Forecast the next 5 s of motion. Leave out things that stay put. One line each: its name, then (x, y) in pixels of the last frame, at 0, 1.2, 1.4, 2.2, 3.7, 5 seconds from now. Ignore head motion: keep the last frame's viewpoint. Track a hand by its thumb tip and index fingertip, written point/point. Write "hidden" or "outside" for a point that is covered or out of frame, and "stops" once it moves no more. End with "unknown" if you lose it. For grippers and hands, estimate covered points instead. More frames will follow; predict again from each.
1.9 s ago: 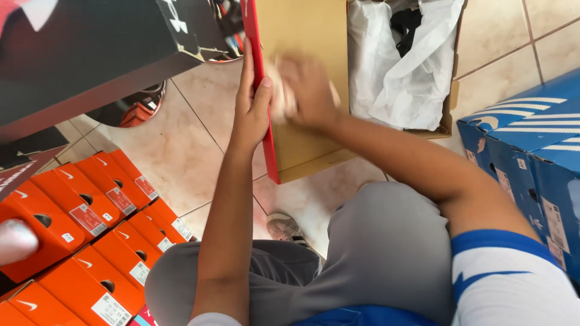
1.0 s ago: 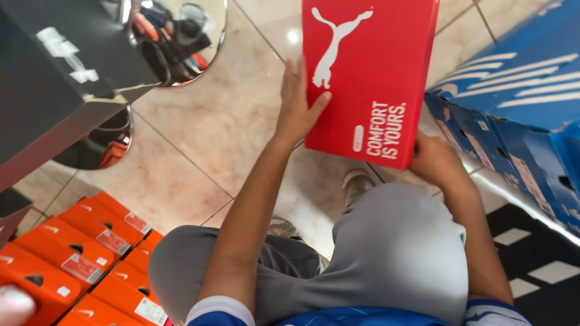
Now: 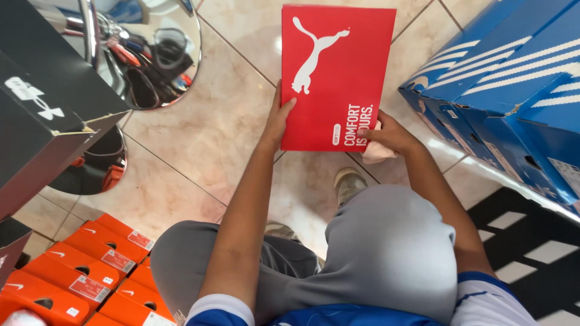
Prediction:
red Puma shoebox: (335, 78) hidden hidden outside outside outside
beige cleaning cloth: (376, 150) outside outside outside outside outside
right hand: (355, 136)/(360, 116) outside outside outside outside outside

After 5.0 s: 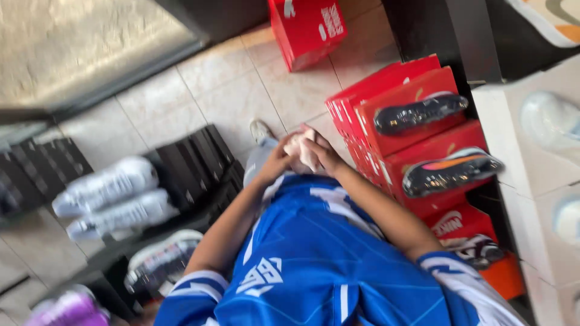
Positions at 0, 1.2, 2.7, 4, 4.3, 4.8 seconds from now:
beige cleaning cloth: (304, 149) outside outside outside outside (194, 300)
left hand: (298, 158)/(293, 135) outside outside outside outside (159, 297)/(138, 294)
right hand: (304, 142)/(302, 128) outside outside outside outside (192, 301)/(183, 292)

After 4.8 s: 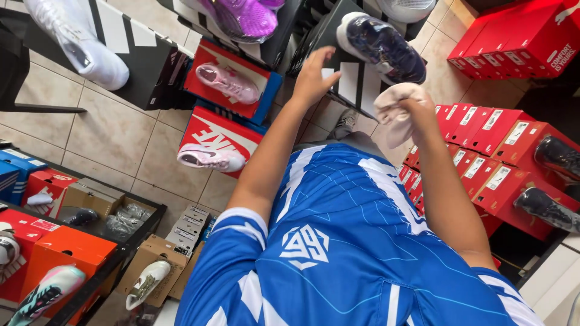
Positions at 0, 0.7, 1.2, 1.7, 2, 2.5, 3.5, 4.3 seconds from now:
beige cleaning cloth: (399, 109) (415, 85) (384, 70) (321, 97) (318, 94) (306, 93) (346, 48) (519, 130)
navy sneaker in plastic wrap: (382, 49) (381, 47) (328, 35) (173, 59) (152, 51) (144, 49) (126, 44) (126, 44)
small pink Nike sneaker in plastic wrap: (227, 82) (227, 82) (227, 82) (227, 82) (227, 82) (227, 82) (374, 46) (518, 94)
left hand: (336, 76)/(332, 52) (363, 28)/(346, 18) (302, 32)/(276, 20) (133, 26)/(123, 26) (124, 8)/(117, 11) unknown
right hand: (403, 107)/(396, 93) (426, 78)/(414, 69) (397, 65)/(383, 51) (326, 90)/(319, 79) (316, 88)/(318, 77) (310, 85)/(307, 74) (330, 104)/(321, 98) (507, 158)/(510, 156)

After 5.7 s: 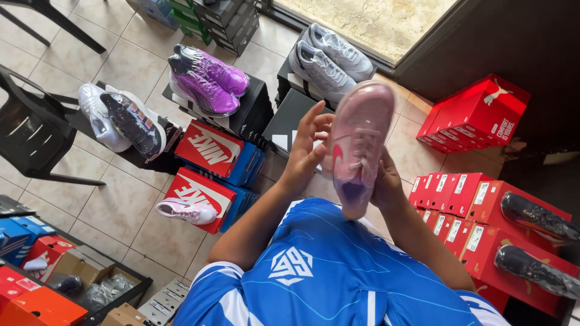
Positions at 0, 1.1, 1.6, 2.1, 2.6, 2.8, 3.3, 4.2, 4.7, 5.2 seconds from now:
beige cleaning cloth: hidden (359, 126) (367, 197) (379, 183) (347, 212) (327, 199) (264, 186) (269, 190) (260, 194) (279, 198)
small pink Nike sneaker in plastic wrap: (360, 145) (341, 170) (341, 150) (369, 150) (308, 182) (277, 183) (210, 188) (200, 196) stops
small red Nike shoebox: (209, 149) (209, 149) (209, 149) (209, 149) (209, 149) (209, 149) (209, 149) (216, 145) (232, 161) (247, 156)
left hand: (324, 148)/(326, 107) (319, 164)/(345, 146) (316, 139)/(308, 128) (369, 180)/(346, 133) (327, 207)/(295, 177) (273, 198)/(268, 179) (212, 183)/(216, 182) (212, 146)/(191, 128) (221, 160)/(205, 142) (220, 158)/(215, 140)
right hand: (375, 162)/(370, 141) (355, 150)/(345, 136) (372, 148)/(370, 128) (395, 162)/(400, 140) (329, 182)/(323, 169) (314, 180)/(307, 171) (261, 180)/(257, 172) (263, 182)/(263, 176) (252, 180)/(260, 166) (280, 179)/(283, 160)

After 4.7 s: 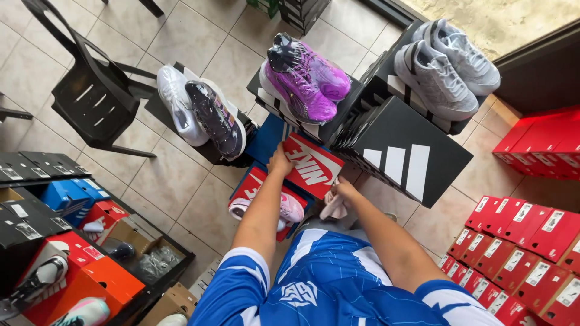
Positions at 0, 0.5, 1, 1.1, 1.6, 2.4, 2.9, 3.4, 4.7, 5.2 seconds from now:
beige cleaning cloth: (333, 205) (377, 228) (483, 230) (507, 239) (515, 210) (460, 172) (376, 186) (364, 186) (555, 227) outside
small red Nike shoebox: (308, 166) (349, 178) (417, 188) (441, 201) (507, 201) (439, 222) (369, 228) (332, 211) (506, 187) (498, 223)
left hand: (297, 163)/(281, 141) (322, 178)/(314, 153) (384, 185)/(367, 166) (411, 196)/(392, 175) (478, 212)/(442, 192) (438, 243)/(384, 205) (361, 249)/(324, 209) (323, 228)/(291, 194) (456, 230)/(455, 212) (456, 262)/(445, 240)
right hand: (328, 189)/(335, 173) (383, 209)/(384, 185) (483, 211)/(482, 190) (509, 215)/(505, 193) (503, 234)/(496, 231) (446, 171)/(439, 163) (365, 188)/(356, 178) (360, 201)/(359, 197) (535, 247)/(551, 235) outside

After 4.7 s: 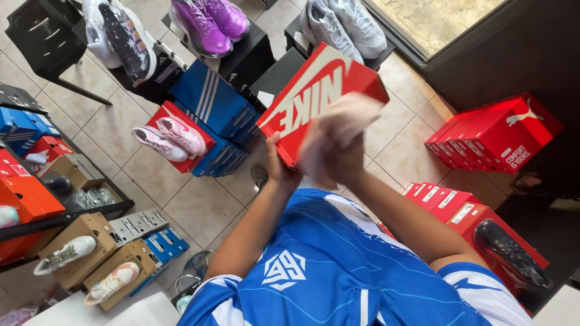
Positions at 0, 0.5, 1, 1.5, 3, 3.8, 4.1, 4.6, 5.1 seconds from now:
beige cleaning cloth: (337, 129) (367, 120) (363, 118) (270, 141) hidden (333, 134) (363, 117) (340, 102) (266, 68)
small red Nike shoebox: (319, 101) (305, 128) (313, 165) (272, 162) (308, 138) (336, 140) (327, 135) (297, 98) (290, 92)
left hand: (275, 134)/(291, 129) (262, 155)/(276, 149) (285, 178)/(259, 136) (265, 172)/(245, 125) (272, 110)/(285, 68) (320, 158)/(314, 130) (331, 155)/(313, 118) (279, 104)/(268, 74) (259, 103)/(260, 77)
right hand: (323, 146)/(334, 135) (378, 108)/(369, 92) (359, 116)/(348, 108) (273, 141)/(263, 130) (338, 124)/(346, 105) (337, 169)/(348, 138) (343, 141)/(354, 111) (331, 108)/(338, 104) (270, 97)/(273, 68)

